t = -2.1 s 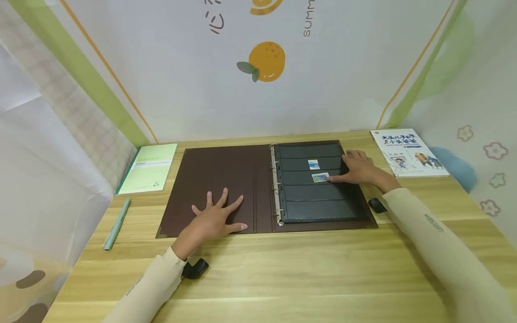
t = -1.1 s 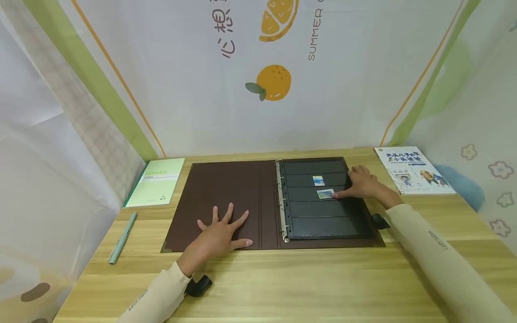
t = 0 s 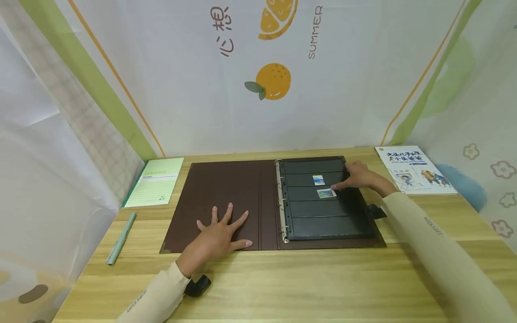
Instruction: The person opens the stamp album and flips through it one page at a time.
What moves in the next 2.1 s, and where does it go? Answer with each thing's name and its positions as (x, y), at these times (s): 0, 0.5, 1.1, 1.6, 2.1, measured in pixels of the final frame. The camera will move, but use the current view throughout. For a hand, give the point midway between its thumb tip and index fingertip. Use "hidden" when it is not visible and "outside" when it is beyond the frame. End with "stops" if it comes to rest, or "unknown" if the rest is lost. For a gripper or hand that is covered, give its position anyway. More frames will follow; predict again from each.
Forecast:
right hand: (338, 180) (339, 174) (347, 155) (320, 118) (265, 114)

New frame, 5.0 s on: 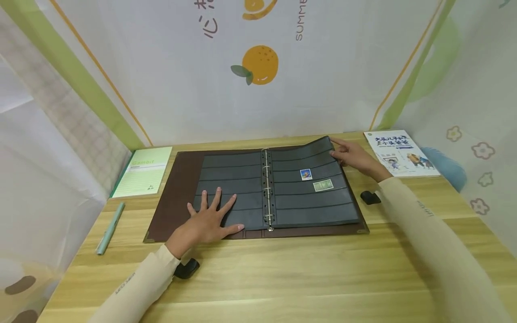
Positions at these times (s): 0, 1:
right hand: (331, 143) (252, 98)

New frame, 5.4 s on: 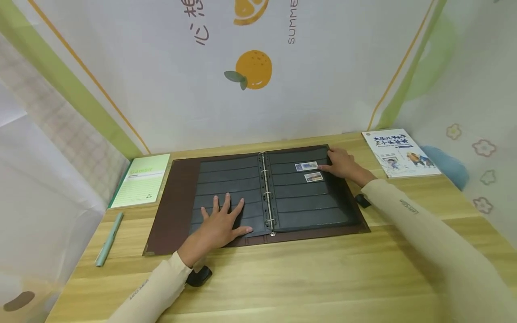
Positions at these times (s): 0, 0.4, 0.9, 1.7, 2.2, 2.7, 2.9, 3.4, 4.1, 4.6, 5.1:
right hand: (325, 162) (325, 156) (329, 154) (327, 127) (294, 110) (266, 110) (263, 108) (298, 123) (327, 162) stops

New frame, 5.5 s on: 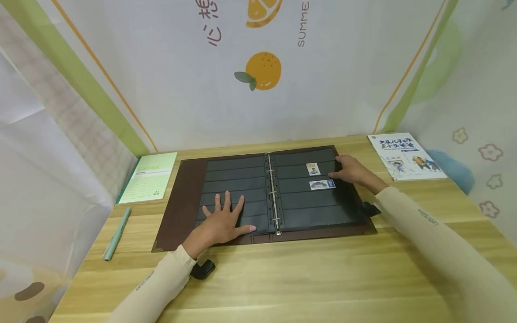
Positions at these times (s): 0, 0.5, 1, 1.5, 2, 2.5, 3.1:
right hand: (334, 165) (333, 169) (334, 165) (337, 157) (337, 153) (330, 129) (283, 102)

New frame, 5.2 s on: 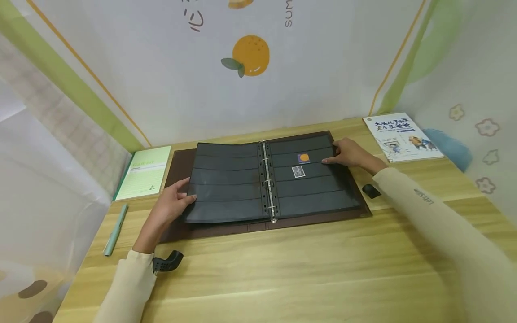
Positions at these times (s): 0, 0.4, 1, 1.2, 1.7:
left hand: (192, 187) (196, 200) (222, 200) (224, 200) (228, 198)
right hand: (331, 159) (327, 150) (325, 126) (320, 117) (295, 102)

